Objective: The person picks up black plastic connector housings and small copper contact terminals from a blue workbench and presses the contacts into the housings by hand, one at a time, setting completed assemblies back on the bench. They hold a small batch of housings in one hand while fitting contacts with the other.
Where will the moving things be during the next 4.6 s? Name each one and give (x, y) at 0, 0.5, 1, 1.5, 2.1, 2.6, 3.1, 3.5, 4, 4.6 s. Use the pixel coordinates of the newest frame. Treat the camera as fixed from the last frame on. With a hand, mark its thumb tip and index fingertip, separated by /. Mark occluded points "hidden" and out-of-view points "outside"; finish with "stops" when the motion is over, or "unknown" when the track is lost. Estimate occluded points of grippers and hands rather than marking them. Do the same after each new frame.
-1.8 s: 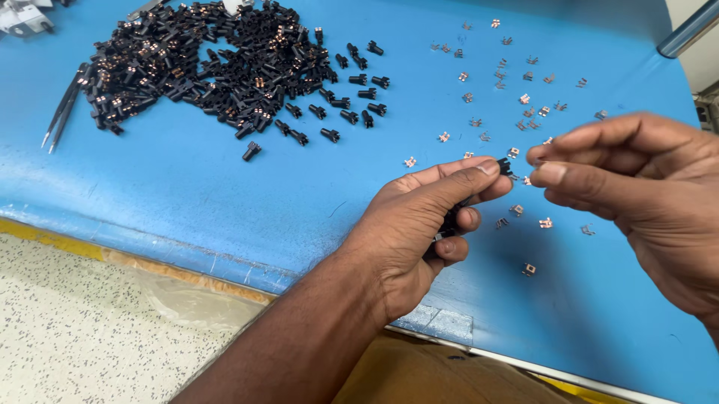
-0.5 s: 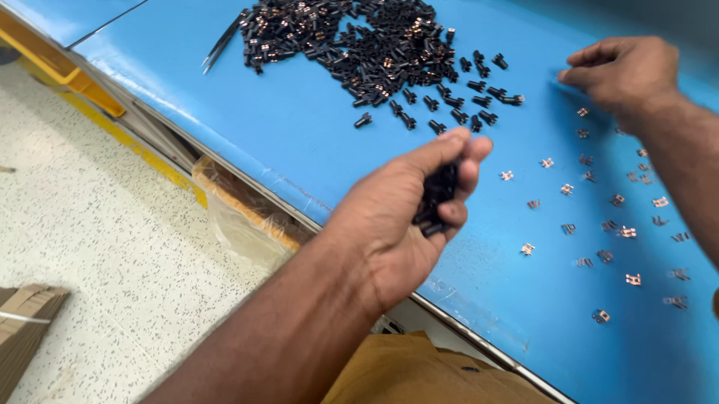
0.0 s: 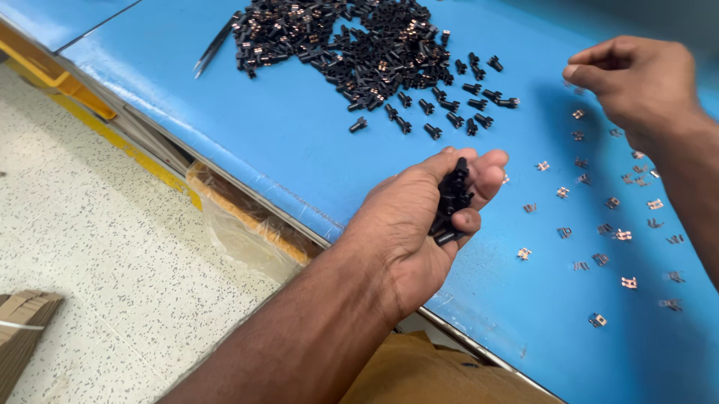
handful of black connector housings: (452, 202) (492, 227) (496, 238) (503, 230) (482, 216) (457, 229) (452, 228) (445, 229) (450, 232) (455, 224)
black connector housing: hidden hidden hidden (520, 192) (547, 125) (519, 69) stops
black connector housing: hidden hidden (523, 247) (531, 237) (508, 274) stops
copper contact terminal: (567, 76) (626, 202) (559, 191) hidden hidden hidden hidden hidden hidden hidden
left hand: (449, 154)/(471, 157) (500, 185)/(511, 184) (505, 191)/(526, 191) (503, 179)/(532, 181) (481, 175)/(500, 170) (459, 192)/(469, 187) (461, 187)/(468, 186) (451, 191)/(462, 188) (459, 194)/(468, 192) (459, 163)/(475, 178)
right hand: (572, 72)/(577, 66) (647, 212)/(663, 206) (580, 208)/(601, 196) (534, 203)/(549, 200) (573, 122)/(583, 107) (514, 62)/(524, 54) (514, 106)/(536, 96) (510, 100)/(527, 99) (513, 109)/(534, 107) (557, 162)/(567, 146)

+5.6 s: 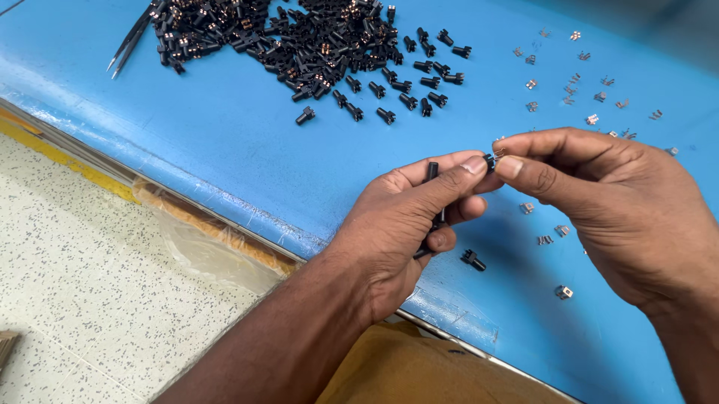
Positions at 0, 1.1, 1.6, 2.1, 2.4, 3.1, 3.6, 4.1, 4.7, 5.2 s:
handful of black connector housings: (433, 215) (311, 170) (299, 122) (316, 138) (418, 175) (571, 302) (476, 231) (412, 195) (388, 187) (375, 151)
black connector housing: (489, 162) (406, 116) (387, 114) (369, 112) stops
black connector housing: hidden hidden hidden (355, 88) (481, 103) (683, 234) (551, 147) (461, 111) (482, 72) (449, 61)
copper contact terminal: hidden hidden (455, 158) (443, 116) (542, 85) (673, 225) (559, 140) (480, 108) hidden hidden
left hand: (474, 163)/(484, 169) (309, 117)/(347, 132) (328, 59)/(361, 93) (358, 71)/(364, 96) (462, 89)/(465, 111) (657, 214)/(628, 228) (536, 131)/(528, 153) (455, 99)/(461, 120) (391, 131)/(418, 142) (376, 100)/(397, 106)
right hand: (516, 171)/(506, 157) (414, 131)/(430, 130) (468, 177)/(493, 171) (435, 119)/(451, 115) (553, 105)/(557, 84) (692, 259)/(690, 222) (580, 173)/(586, 136) (488, 123)/(485, 113) (492, 81)/(502, 87) (527, 57)/(537, 39)

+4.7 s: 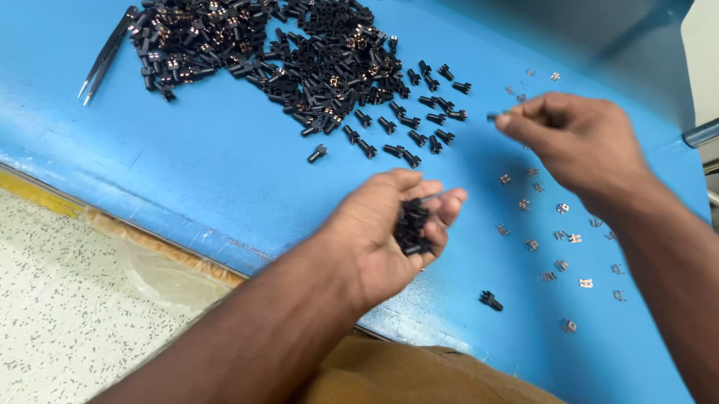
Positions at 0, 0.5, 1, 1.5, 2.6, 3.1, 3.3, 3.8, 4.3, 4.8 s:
handful of black connector housings: (412, 226) (408, 195) (403, 191) (423, 216) (431, 225) (448, 226) (447, 228) (436, 235) (400, 205) (398, 207)
black connector housing: (495, 117) (465, 104) stops
black connector housing: hidden hidden hidden hidden (464, 177) (488, 168) (488, 167) (468, 177) (463, 135) (463, 135)
copper contact terminal: hidden (513, 92) (515, 68) (525, 165) (499, 169) (503, 165) hidden hidden hidden hidden
left hand: (418, 172)/(440, 182) (411, 147)/(430, 152) (413, 135)/(435, 135) (440, 153)/(456, 169) (452, 154)/(465, 167) (471, 153)/(479, 167) (473, 157)/(477, 170) (457, 168)/(467, 184) (394, 160)/(418, 165) (413, 136)/(443, 140)
right hand: (503, 125)/(508, 129) (517, 95)/(524, 78) (517, 75)/(518, 70) (547, 171)/(527, 164) (506, 186)/(510, 164) (506, 180)/(512, 161) (499, 183)/(505, 167) (488, 192)/(495, 179) (486, 130)/(496, 124) (526, 95)/(533, 93)

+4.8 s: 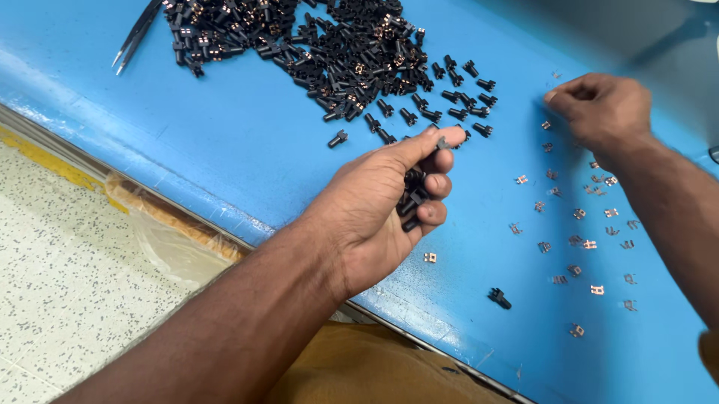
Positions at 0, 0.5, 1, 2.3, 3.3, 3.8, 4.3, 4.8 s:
handful of black connector housings: (412, 198) (430, 229) (441, 248) (378, 228) (416, 209) (459, 208) (455, 209) (443, 230)
black connector housing: (442, 145) (493, 175) (524, 199) (409, 165) stops
copper contact terminal: (546, 101) (547, 153) (527, 187) hidden hidden hidden hidden hidden
copper contact terminal: hidden (549, 130) (549, 130) (549, 130) (539, 142) (563, 195) (519, 178) (505, 213)
left hand: (434, 127)/(463, 135) (478, 166)/(483, 179) (506, 189)/(511, 206) (401, 159)/(401, 163) (435, 161)/(450, 181) (492, 159)/(507, 175) (489, 168)/(497, 183) (478, 193)/(483, 210)
right hand: (549, 98)/(557, 97) (555, 173)/(555, 162) (545, 201)/(551, 173) (414, 168)/(421, 160) (548, 144)/(534, 144) (564, 188)/(549, 191) (510, 190)/(518, 186) (499, 219)/(495, 218)

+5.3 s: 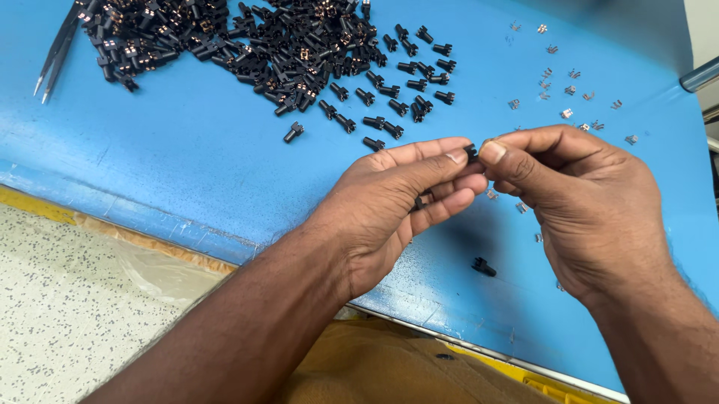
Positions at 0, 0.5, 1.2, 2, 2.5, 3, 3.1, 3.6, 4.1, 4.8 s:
handful of black connector housings: (418, 203) (422, 210) (411, 200) (396, 202) hidden hidden hidden hidden (375, 208) (347, 192)
black connector housing: (470, 153) (486, 168) (423, 136) stops
black connector housing: hidden hidden hidden (429, 169) (460, 164) (457, 182) (455, 182) (460, 212) (467, 126) (432, 115)
copper contact terminal: (513, 103) (513, 103) (513, 103) (493, 110) (487, 157) (466, 179) (463, 180) hidden hidden hidden
left hand: (457, 150)/(472, 151) (470, 170)/(474, 169) (414, 158)/(441, 162) (424, 150)/(434, 146) (458, 173)/(456, 161) (448, 187)/(456, 171) (443, 189)/(450, 171) (448, 218)/(451, 204) (386, 180)/(399, 174) (363, 129)/(376, 125)
right hand: (504, 154)/(499, 149) (516, 183)/(511, 174) (427, 136)/(435, 124) (501, 117)/(512, 110) (506, 166)/(501, 155) (478, 186)/(476, 178) (477, 188)/(476, 180) (483, 218)/(480, 184) (464, 135)/(480, 121) (500, 144)/(509, 127)

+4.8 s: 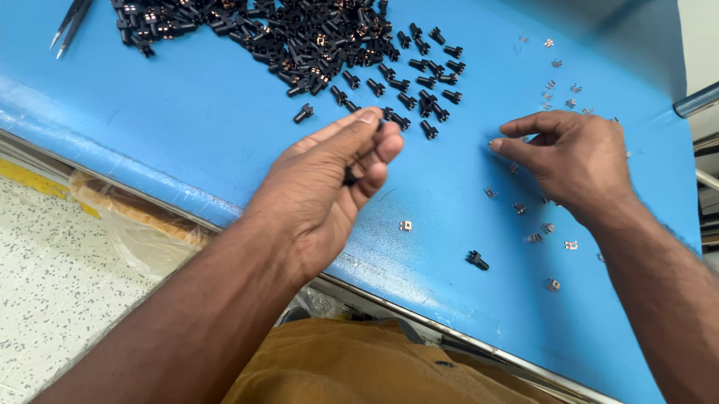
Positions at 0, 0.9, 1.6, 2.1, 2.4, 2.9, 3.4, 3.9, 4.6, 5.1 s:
handful of black connector housings: (351, 177) (392, 201) (382, 180) (367, 173) (365, 179) (382, 162) (399, 174) (395, 165) (390, 153) (385, 156)
black connector housing: (380, 123) (450, 152) (450, 108) stops
black connector housing: hidden hidden hidden hidden (385, 137) (432, 107) (449, 112) (476, 118) (453, 117) (453, 117)
black connector housing: hidden hidden hidden hidden hidden hidden hidden hidden (400, 134) (419, 115)
copper contact terminal: (493, 145) (455, 146) hidden hidden hidden hidden hidden hidden hidden hidden
copper contact terminal: (524, 39) (524, 39) (524, 39) (510, 58) (501, 72) (482, 99) (454, 119) hidden hidden hidden
copper contact terminal: hidden hidden hidden hidden hidden (556, 55) (556, 55) (556, 55) (551, 48) (550, 31)
left hand: (373, 115)/(385, 115) (435, 154)/(441, 153) (384, 140)/(401, 151) (383, 139)/(381, 131) (381, 125)/(389, 128) (420, 98)/(423, 103) (438, 102)/(436, 123) (421, 120)/(411, 141) (402, 109)/(412, 116) (427, 101)/(421, 122)
right hand: (500, 149)/(510, 134) (465, 156)/(462, 139) (457, 115)/(467, 110) (522, 40)/(537, 44) (520, 36)/(531, 39) (488, 121)/(499, 90) (456, 139)/(469, 107) (474, 132)/(488, 122) (546, 50)/(560, 36) (552, 24)/(556, 24)

